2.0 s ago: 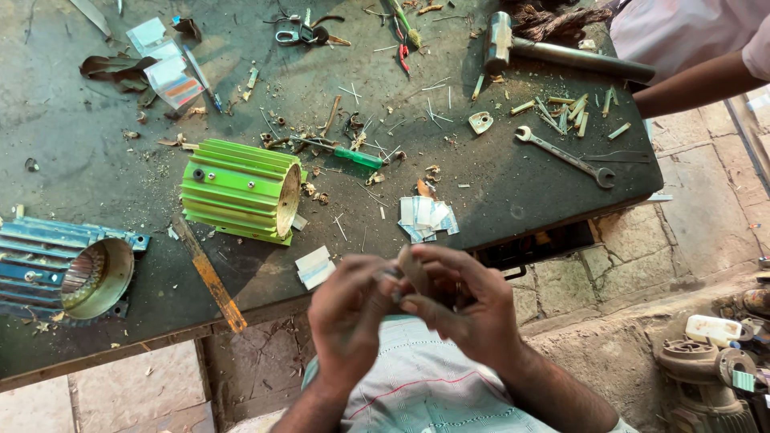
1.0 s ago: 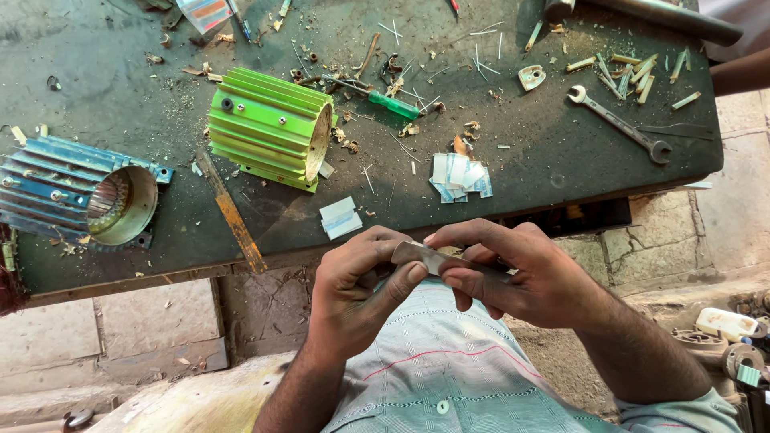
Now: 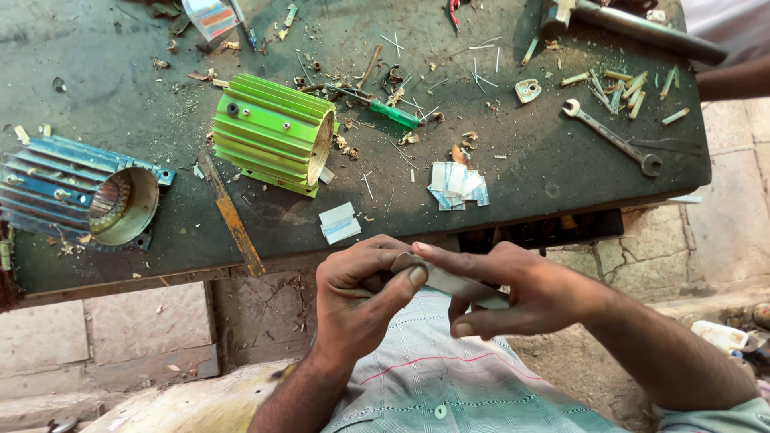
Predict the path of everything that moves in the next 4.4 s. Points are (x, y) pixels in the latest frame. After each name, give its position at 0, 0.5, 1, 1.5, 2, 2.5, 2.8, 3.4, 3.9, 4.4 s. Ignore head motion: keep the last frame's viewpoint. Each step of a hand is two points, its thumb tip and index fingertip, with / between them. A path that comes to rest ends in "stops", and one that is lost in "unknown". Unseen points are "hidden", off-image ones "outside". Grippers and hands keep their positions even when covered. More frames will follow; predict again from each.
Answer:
flat metal strip: (448, 281) (432, 272) (483, 225) (505, 255) (518, 264) (520, 254) (489, 234) (469, 271) (470, 281) (473, 262)
small white and blue insulation paper: hidden hidden (431, 261) (436, 276) (442, 296) (443, 308) (439, 288) (460, 279) (446, 320) (417, 282)
left hand: (418, 274)/(421, 268) (427, 287)/(428, 276) (425, 269)/(419, 256) (435, 286)/(429, 270) (433, 287)/(435, 278) (432, 297)/(431, 288) (425, 274)/(421, 272) (453, 281)/(448, 270) (415, 289)/(424, 267) (400, 272)/(406, 260)
right hand: (459, 331)/(420, 238) (463, 298)/(425, 249) (453, 260)/(439, 256) (450, 278)/(451, 268) (453, 287)/(454, 282) (455, 297)/(455, 293) (499, 250)/(476, 239) (477, 285)/(459, 271) (498, 305)/(474, 300) (454, 298)/(459, 280)

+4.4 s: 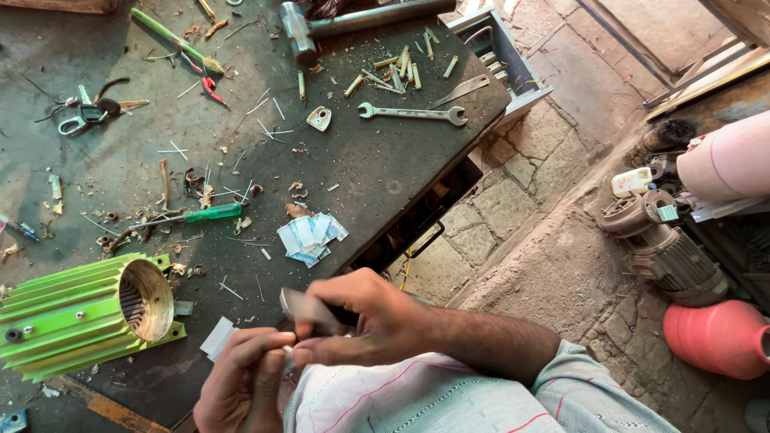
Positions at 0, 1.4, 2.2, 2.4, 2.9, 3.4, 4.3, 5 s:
flat metal strip: (313, 313) (353, 312) (349, 279) (316, 229) (301, 248) (293, 261) (296, 268) (278, 310)
small white and blue insulation paper: (289, 357) (323, 318) (298, 313) (263, 273) (217, 281) stops
small white and blue insulation paper: hidden hidden hidden hidden (208, 365) (204, 364) (190, 363) (229, 368)
left hand: (280, 351)/(280, 336) (337, 339)/(340, 342) (343, 333)/(343, 328) (263, 338)/(257, 338) (230, 376)/(206, 376) (223, 373)/(200, 368) (187, 372)/(184, 383) (239, 369)/(215, 369)
right hand: (307, 362)/(313, 335) (358, 336)/(317, 292) (345, 308)/(320, 268) (313, 257)/(299, 221) (300, 271)/(288, 243) (295, 285)/(284, 257) (297, 284)/(289, 259) (284, 327)/(276, 310)

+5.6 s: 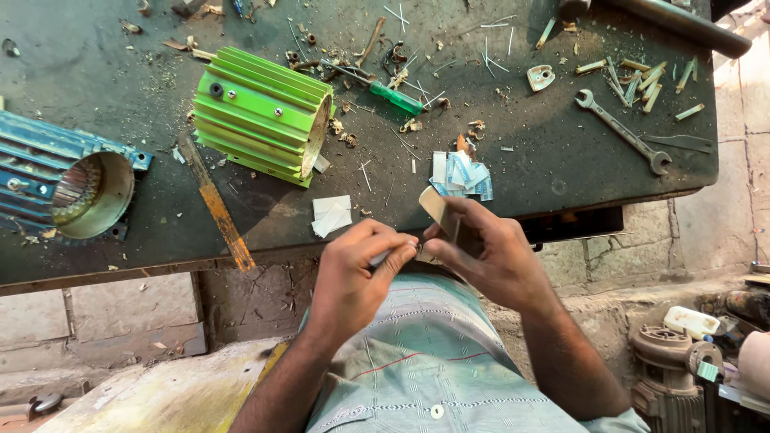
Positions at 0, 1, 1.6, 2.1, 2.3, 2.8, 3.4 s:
flat metal strip: (448, 219) (437, 273) (434, 276) (432, 278) (433, 277) (445, 291) (454, 264)
small white and blue insulation paper: (385, 255) hidden hidden hidden hidden hidden (419, 266)
left hand: (412, 253)/(411, 239) (418, 280)/(418, 267) (416, 278)/(417, 264) (421, 278)/(423, 267) (418, 279)/(419, 268) (412, 280)/(415, 271) (423, 293)/(422, 271)
right hand: (432, 248)/(440, 205) (446, 295)/(425, 251) (453, 301)/(412, 238) (451, 305)/(409, 242) (453, 306)/(409, 243) (458, 345)/(411, 249) (467, 294)/(458, 222)

